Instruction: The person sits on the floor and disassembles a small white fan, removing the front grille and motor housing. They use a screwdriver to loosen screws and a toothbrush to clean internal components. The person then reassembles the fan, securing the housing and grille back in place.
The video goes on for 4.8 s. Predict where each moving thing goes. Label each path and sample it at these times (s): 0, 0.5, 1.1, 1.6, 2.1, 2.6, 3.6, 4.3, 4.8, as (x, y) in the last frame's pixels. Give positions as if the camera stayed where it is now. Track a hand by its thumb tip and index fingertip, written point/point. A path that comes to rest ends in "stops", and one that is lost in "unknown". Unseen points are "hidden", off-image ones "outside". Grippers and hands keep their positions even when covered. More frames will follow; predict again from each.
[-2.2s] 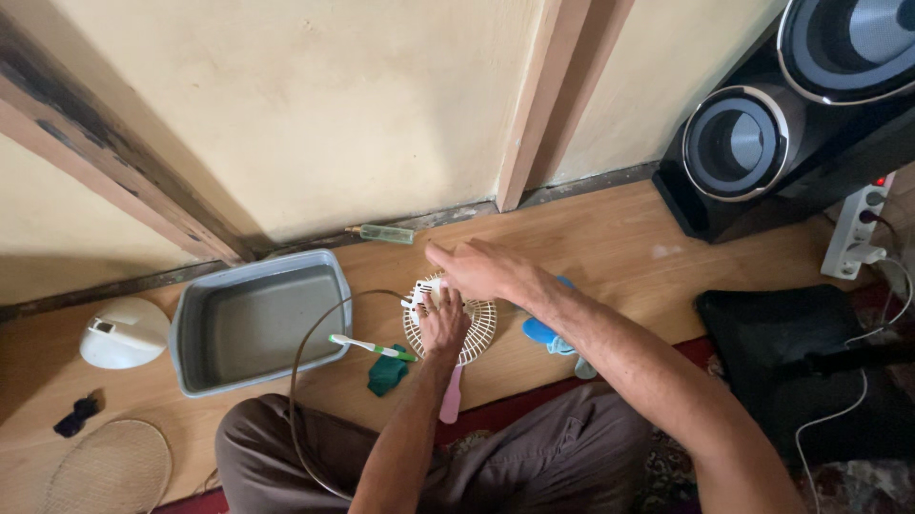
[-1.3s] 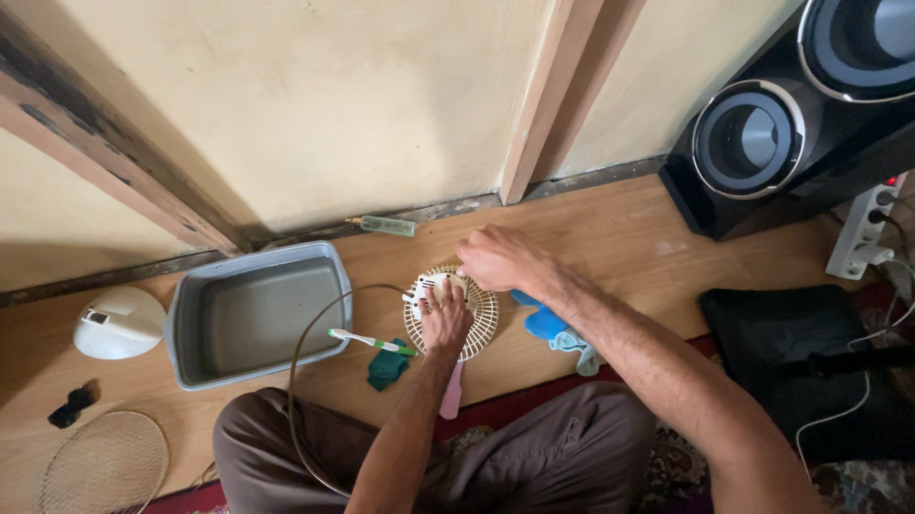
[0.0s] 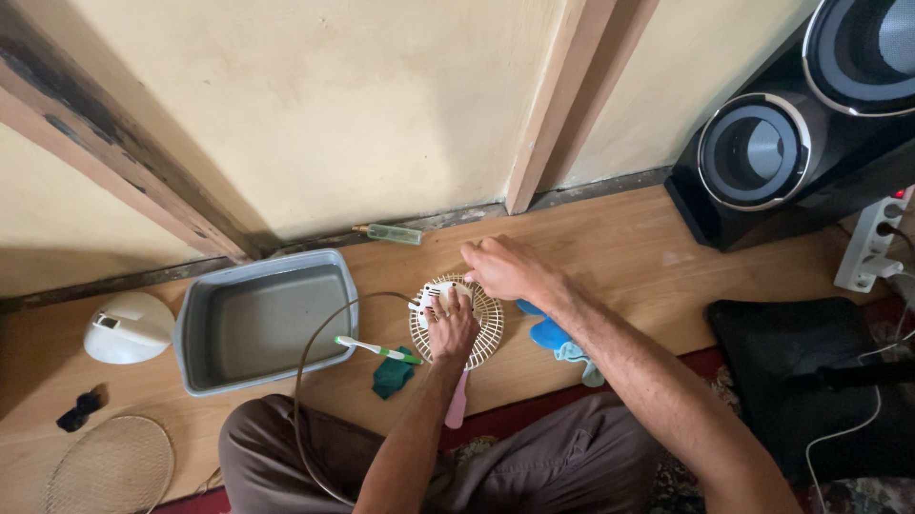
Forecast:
white fan motor housing with rear grille: (455, 320) (456, 318) (455, 319) (461, 321) (465, 320) (468, 315) (466, 306) stops
red-handled screwdriver: hidden hidden hidden (539, 241) (501, 280) (503, 298) (525, 282) stops
left hand: (467, 314)/(460, 297) (468, 313)/(460, 296) (467, 313)/(458, 297) (463, 327)/(467, 285) (458, 344)/(479, 287) (462, 337)/(480, 281) (474, 283)/(465, 277) (475, 288)/(464, 281) (467, 291)/(443, 269)
right hand: (466, 276)/(481, 263) (459, 278)/(476, 261) (459, 270)/(479, 256) (516, 241)/(537, 235) (494, 285)/(503, 278) (509, 301)/(504, 293) (516, 305)/(511, 300) (487, 248)/(488, 243) (466, 250)/(469, 248)

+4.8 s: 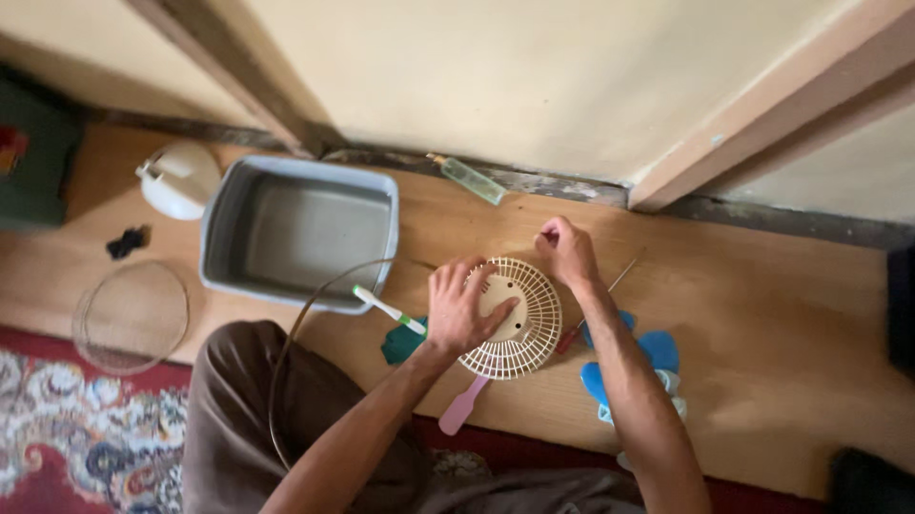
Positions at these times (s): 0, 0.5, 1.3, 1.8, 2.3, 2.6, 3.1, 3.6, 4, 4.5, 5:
white fan motor housing with rear grille: (505, 314) (484, 306) (448, 324) (435, 330) (427, 334) (427, 334) (433, 333) (434, 334) (434, 334) (445, 338) (464, 333)
red-handled screwdriver: (598, 303) (598, 303) (598, 303) (598, 303) (598, 303) (598, 303) (598, 303) (598, 303) (598, 303) (608, 287) (618, 272)
left hand: (513, 302)/(493, 266) (502, 340)/(437, 298) (452, 356)/(422, 279) (447, 361)/(422, 281) (443, 361)/(425, 282) (444, 360)/(425, 281) (447, 361)/(424, 282) (445, 362)/(426, 284) (446, 360)/(428, 283) (464, 329)/(449, 285) (519, 334)/(526, 312)
right hand: (539, 235)/(544, 233) (491, 259)/(494, 256) (490, 279)/(496, 279) (458, 287)/(464, 277) (431, 290)/(434, 282) (430, 292)/(430, 289) (433, 291)/(432, 286) (436, 292)/(432, 287) (436, 300)/(429, 293) (555, 274)/(561, 270) (580, 303)/(604, 293)

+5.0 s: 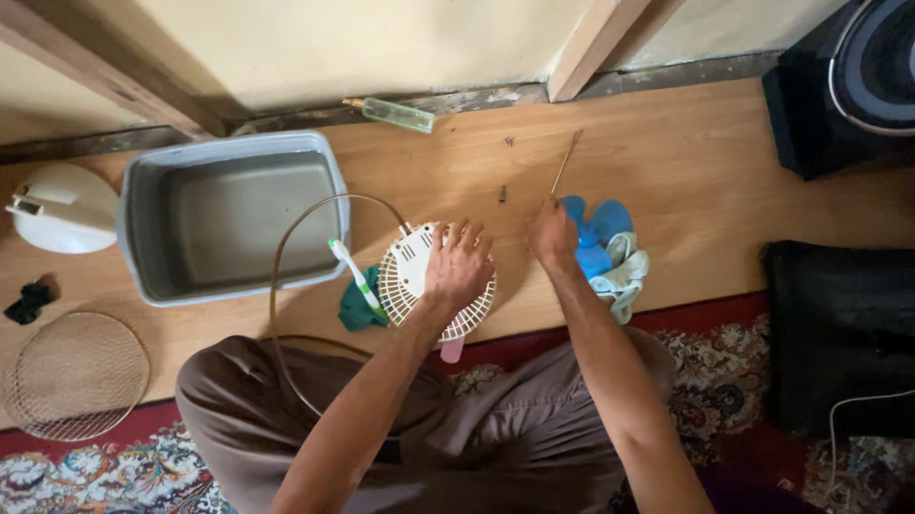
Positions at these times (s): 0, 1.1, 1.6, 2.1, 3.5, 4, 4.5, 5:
white fan motor housing with rear grille: (436, 277) (442, 288) (438, 296) (426, 293) (429, 285) (426, 289) (427, 288) (434, 280)
red-handled screwdriver: (559, 177) (520, 181) (452, 204) (416, 171) (385, 208) (368, 228) (369, 239) (379, 235)
left hand: (488, 261)/(488, 238) (492, 251)/(486, 214) (385, 231)/(389, 222) (412, 257)/(384, 219) (421, 273)/(392, 243) (398, 250)/(398, 243) (401, 250)/(401, 241) (410, 239)/(402, 233)
right hand: (531, 219)/(551, 202) (531, 193)/(526, 178) (471, 212)/(465, 189) (410, 207)/(401, 207) (379, 232)/(397, 230) (365, 243)/(353, 198) (372, 238)/(390, 210) (363, 225)/(407, 219)

